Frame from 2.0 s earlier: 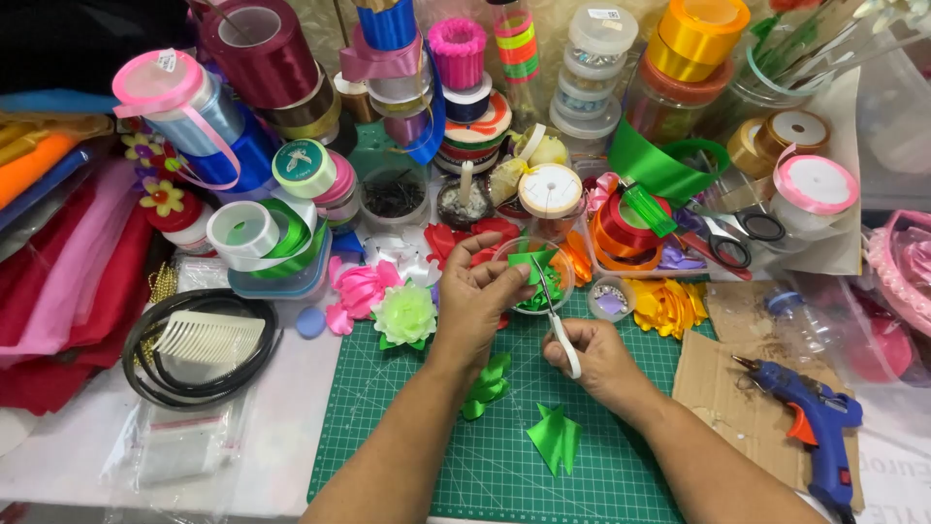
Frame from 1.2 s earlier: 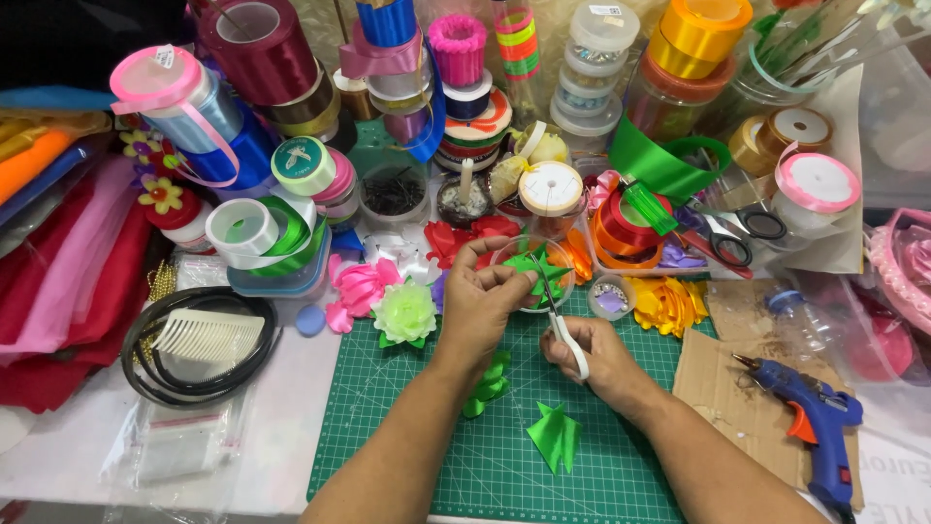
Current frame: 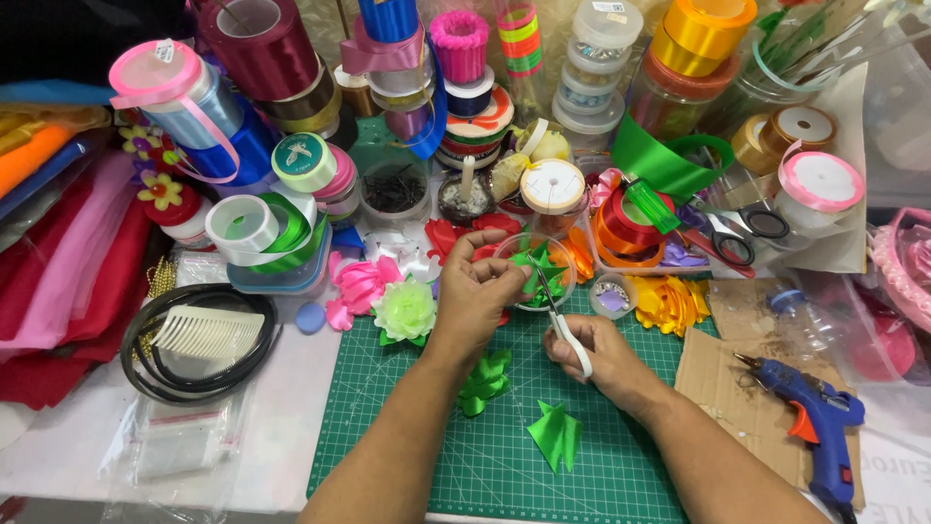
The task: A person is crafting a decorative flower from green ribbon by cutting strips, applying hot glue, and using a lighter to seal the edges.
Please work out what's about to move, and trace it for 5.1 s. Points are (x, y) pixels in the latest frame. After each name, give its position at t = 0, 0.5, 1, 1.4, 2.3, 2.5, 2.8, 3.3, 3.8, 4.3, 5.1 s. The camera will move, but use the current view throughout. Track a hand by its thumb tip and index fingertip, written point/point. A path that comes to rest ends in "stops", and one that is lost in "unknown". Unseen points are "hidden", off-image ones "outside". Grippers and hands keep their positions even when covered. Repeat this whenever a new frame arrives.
white-handled scissors: (556, 314) (557, 313) (557, 311) (557, 309) (562, 302) (567, 298) (565, 298) (570, 300) (565, 313) stops
green ribbon piece: (547, 434) (547, 434) (547, 434) (547, 434) (547, 434) (555, 443) (551, 445) (570, 325) (534, 251) (537, 260) (537, 260)
left hand: (527, 269)/(503, 235) (530, 275)/(508, 237) (528, 270)/(506, 237) (528, 269)/(507, 239) (559, 425)/(555, 393) (546, 448)/(565, 406) (548, 429)/(556, 419) (547, 317)/(541, 312) (527, 260)/(506, 244) (534, 268)/(514, 246) (543, 268)/(519, 247)
right hand: (539, 339)/(557, 361) (541, 338)/(559, 362) (541, 337)/(570, 359) (538, 334)/(566, 359) (553, 320)/(558, 348) (560, 317)/(565, 341) (560, 317)/(565, 342) (562, 314)/(555, 339) (556, 334)/(542, 344) (556, 333)/(544, 344) (553, 330)/(549, 351)

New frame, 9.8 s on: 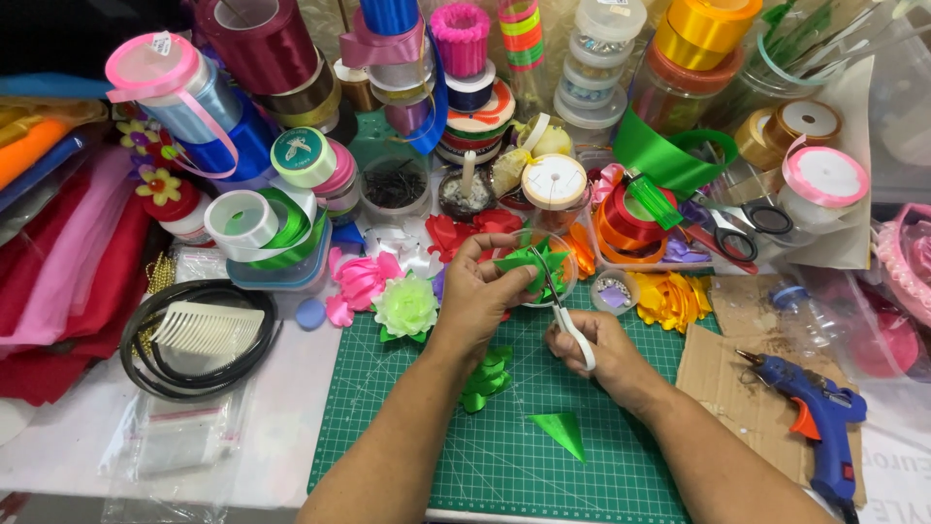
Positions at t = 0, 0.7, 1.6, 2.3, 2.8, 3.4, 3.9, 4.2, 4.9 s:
white-handled scissors: (560, 309) (562, 308) (561, 304) (579, 288) (628, 279) (590, 297) (564, 309) stops
green ribbon piece: (522, 262) (519, 261) (521, 257) (526, 255) (544, 277) (536, 247) stops
left hand: (536, 270)/(515, 240) (529, 261)/(506, 233) (523, 258)/(500, 232) (528, 269)/(511, 240) (563, 302)/(556, 266) (532, 261)/(508, 231) stops
right hand: (548, 329)/(556, 354) (543, 329)/(570, 356) (542, 331)/(571, 356) (558, 309)/(564, 328) (579, 297)/(587, 305) (565, 326)/(568, 323) (546, 345)/(550, 343) (547, 346)/(553, 346) (544, 338)/(567, 357)

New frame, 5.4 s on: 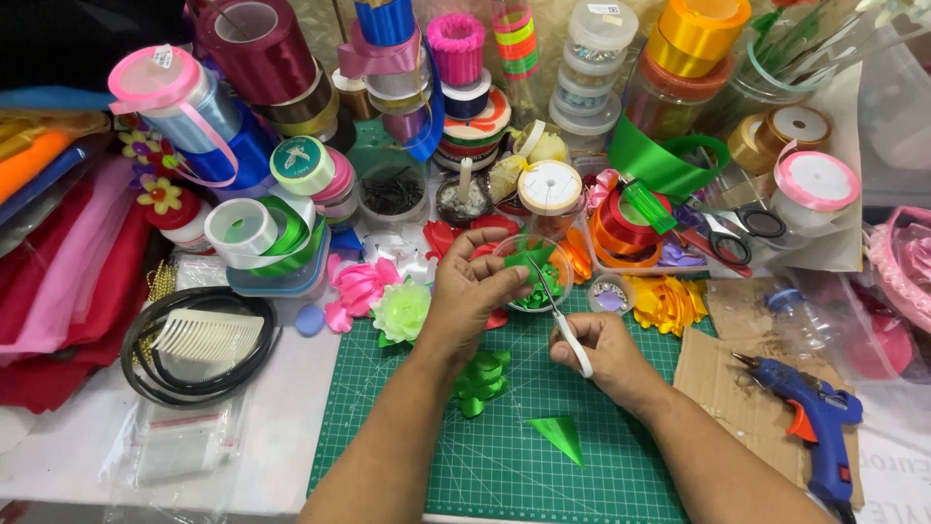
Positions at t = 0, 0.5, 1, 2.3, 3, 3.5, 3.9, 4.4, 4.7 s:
white-handled scissors: (557, 314) (558, 315) (558, 314) (558, 312) (561, 309) (561, 306) (565, 299) (576, 285) (577, 287)
left hand: (527, 272)/(505, 234) (532, 274)/(511, 240) (532, 278)/(511, 242) (531, 277)/(511, 244) (526, 268)/(504, 234) (524, 269)/(506, 240) (494, 355)/(495, 348) (492, 370)/(496, 345) (495, 362)/(495, 350)
right hand: (537, 344)/(567, 361) (541, 344)/(560, 363) (541, 344)/(566, 364) (544, 341)/(565, 360) (544, 337)/(571, 356) (544, 333)/(570, 358) (550, 319)/(569, 345) (557, 310)/(570, 333) (558, 312)/(571, 331)

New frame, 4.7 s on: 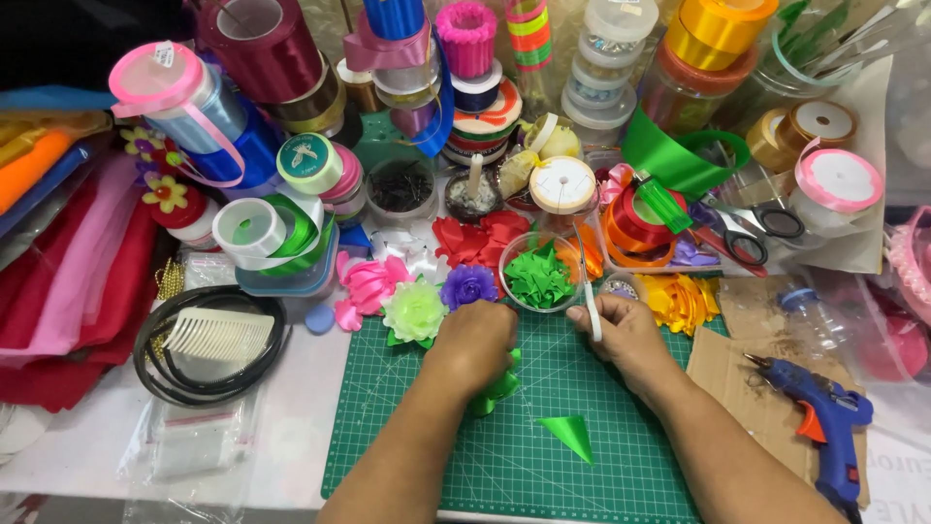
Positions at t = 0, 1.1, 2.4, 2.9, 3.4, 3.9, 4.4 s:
white-handled scissors: (588, 287) (587, 284) (602, 278) (598, 282) (618, 284) (627, 278) (628, 275)
green ribbon piece: (570, 432) (570, 432) (570, 432) (584, 436) (568, 274) (574, 283) (574, 290)
left hand: (504, 360)/(504, 349) (493, 371)/(494, 348) (569, 408)/(566, 387) (562, 450)/(560, 428) (575, 288)/(566, 288) (585, 303)/(578, 301) (579, 302)/(572, 293)
right hand: (569, 311)/(581, 330) (568, 309)/(579, 328) (580, 301)/(589, 321) (576, 305)/(599, 328) (579, 305)/(582, 307) (595, 292)/(588, 301) (592, 297)/(598, 306)

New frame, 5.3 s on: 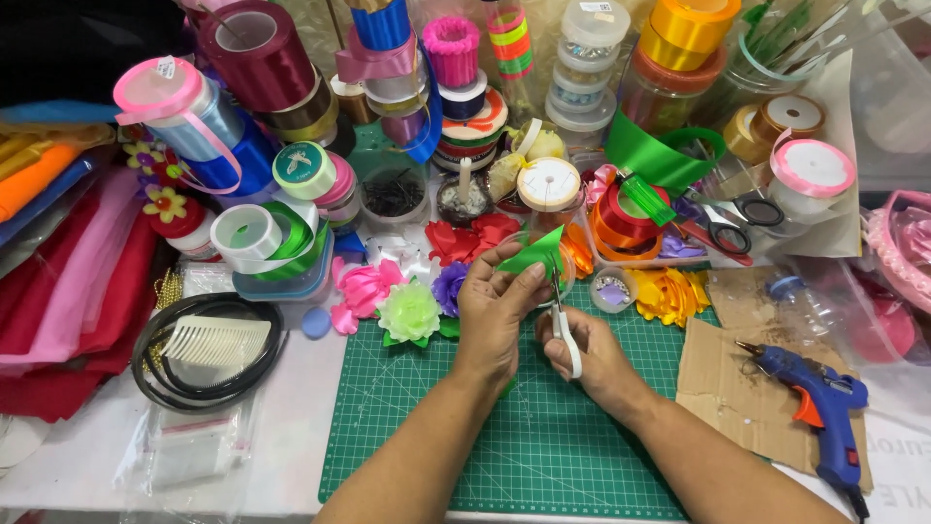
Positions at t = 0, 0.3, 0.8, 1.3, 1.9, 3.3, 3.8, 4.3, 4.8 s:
left hand: (542, 266)/(521, 247) (539, 267)/(513, 244) (540, 267)/(510, 242) (540, 267)/(508, 242) (537, 263)/(500, 238) (536, 265)/(499, 236) (533, 264)/(498, 231) (528, 265)/(495, 236) (536, 272)/(505, 237)
right hand: (537, 341)/(538, 342) (535, 341)/(539, 350) (538, 338)/(546, 353) (536, 337)/(540, 351) (532, 333)/(547, 356) stops

